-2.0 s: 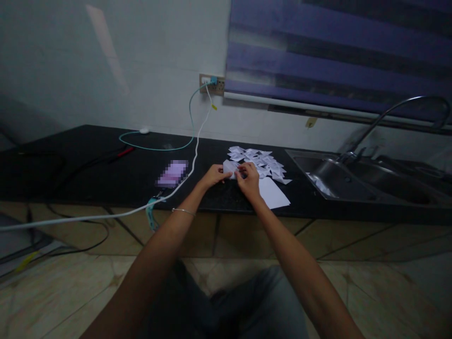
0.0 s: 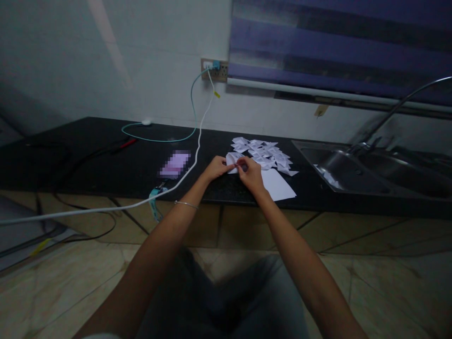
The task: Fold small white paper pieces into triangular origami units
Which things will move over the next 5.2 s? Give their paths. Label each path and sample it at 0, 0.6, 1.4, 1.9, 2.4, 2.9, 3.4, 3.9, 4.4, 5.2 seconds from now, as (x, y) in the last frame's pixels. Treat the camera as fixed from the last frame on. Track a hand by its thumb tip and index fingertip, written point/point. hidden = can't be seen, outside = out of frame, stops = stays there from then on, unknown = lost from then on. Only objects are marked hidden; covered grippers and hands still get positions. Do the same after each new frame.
left hand: (237, 166)/(229, 171) (238, 163)/(233, 168) (236, 160)/(229, 165) (236, 161)/(231, 165) (237, 164)/(234, 166) (238, 164)/(233, 169) (227, 147)/(228, 162) (231, 153)/(229, 160) stops

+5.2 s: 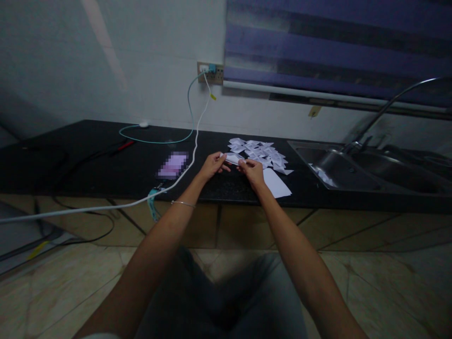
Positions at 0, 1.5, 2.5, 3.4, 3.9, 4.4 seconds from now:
white origami paper piece: (232, 159) (231, 157) (228, 158) (227, 160) (228, 157) (224, 155)
left hand: (230, 154)/(228, 160) (225, 148)/(229, 167) (220, 155)/(219, 157) (224, 154)/(220, 157) (233, 165)/(229, 168) (232, 161)/(224, 168)
right hand: (239, 160)/(238, 165) (236, 161)/(236, 162) (235, 161)/(235, 165) (232, 169)/(231, 169) (233, 167)/(238, 165) (236, 162)/(235, 164)

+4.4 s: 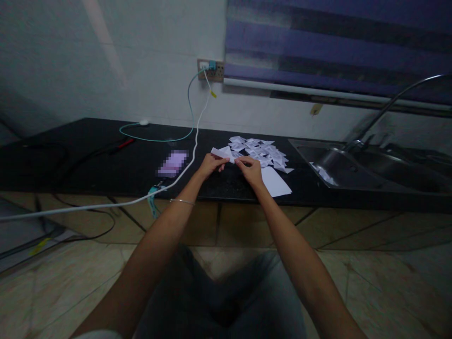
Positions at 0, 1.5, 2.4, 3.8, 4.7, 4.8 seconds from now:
white origami paper piece: (224, 153) (226, 169) (227, 173) (232, 171) (232, 168) (231, 167)
left hand: (232, 159)/(224, 166) (230, 165)/(229, 169) (235, 166)/(234, 171) (230, 169)/(230, 170) (231, 169)/(228, 166) (228, 169)/(229, 163)
right hand: (236, 160)/(235, 162) (235, 160)/(233, 166) (234, 166)/(233, 168) (236, 161)/(234, 164) (229, 168)/(237, 156) (230, 169)/(237, 158)

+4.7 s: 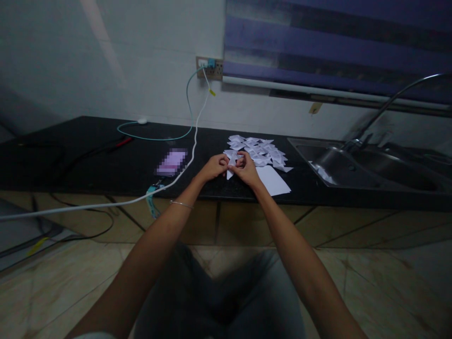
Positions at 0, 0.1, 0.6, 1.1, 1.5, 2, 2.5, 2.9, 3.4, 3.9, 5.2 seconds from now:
left hand: (230, 168)/(227, 165) (228, 167)/(228, 162) (229, 166)/(228, 157) (226, 166)/(228, 158) (232, 163)/(229, 158) (234, 160)/(232, 167) (233, 160)/(231, 167) (234, 164)/(230, 173) (227, 155)/(223, 171) (227, 156)/(226, 154) (228, 160)/(227, 158)
right hand: (228, 167)/(236, 154) (229, 168)/(236, 157) (229, 166)/(233, 163) (234, 167)/(233, 166) (236, 162)/(233, 166) (235, 164)/(229, 157) (234, 162)/(233, 164) (232, 164)/(231, 166) (234, 162)/(233, 155) (234, 163)/(232, 157) (236, 159)/(236, 161)

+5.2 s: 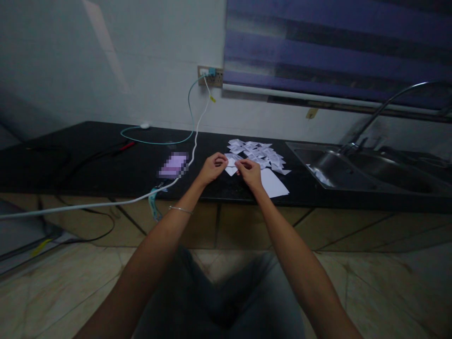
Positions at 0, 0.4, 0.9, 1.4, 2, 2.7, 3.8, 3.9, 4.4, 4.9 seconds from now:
left hand: (228, 163)/(227, 161) (227, 163)/(225, 161) (233, 169)/(231, 164) (232, 166)/(228, 173) (229, 167)/(228, 160) (228, 165)/(228, 163) (232, 169)/(233, 166) (232, 168)/(233, 166) (231, 170)/(233, 170) (231, 170)/(232, 163)

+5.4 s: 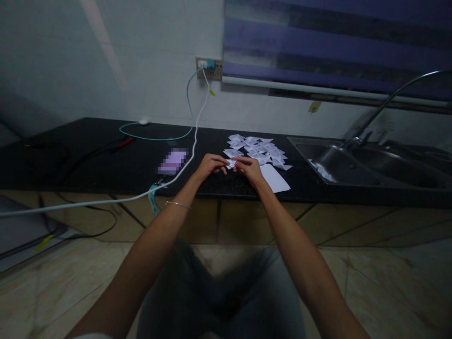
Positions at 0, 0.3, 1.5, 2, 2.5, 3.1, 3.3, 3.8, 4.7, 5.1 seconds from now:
left hand: (227, 165)/(229, 165) (229, 161)/(229, 157) (227, 166)/(232, 162) (228, 158)/(227, 157) (230, 158)/(230, 167) (228, 153)/(227, 170) (234, 162)/(229, 174) (231, 159)/(227, 174) (231, 161)/(228, 172) (234, 161)/(231, 168)
right hand: (235, 164)/(232, 159) (234, 163)/(233, 158) (234, 166)/(232, 161) (236, 164)/(231, 162) (236, 163)/(232, 155) (231, 163)/(232, 172) (233, 161)/(231, 172) (229, 165)/(232, 175) (234, 161)/(235, 170) (232, 163)/(233, 170)

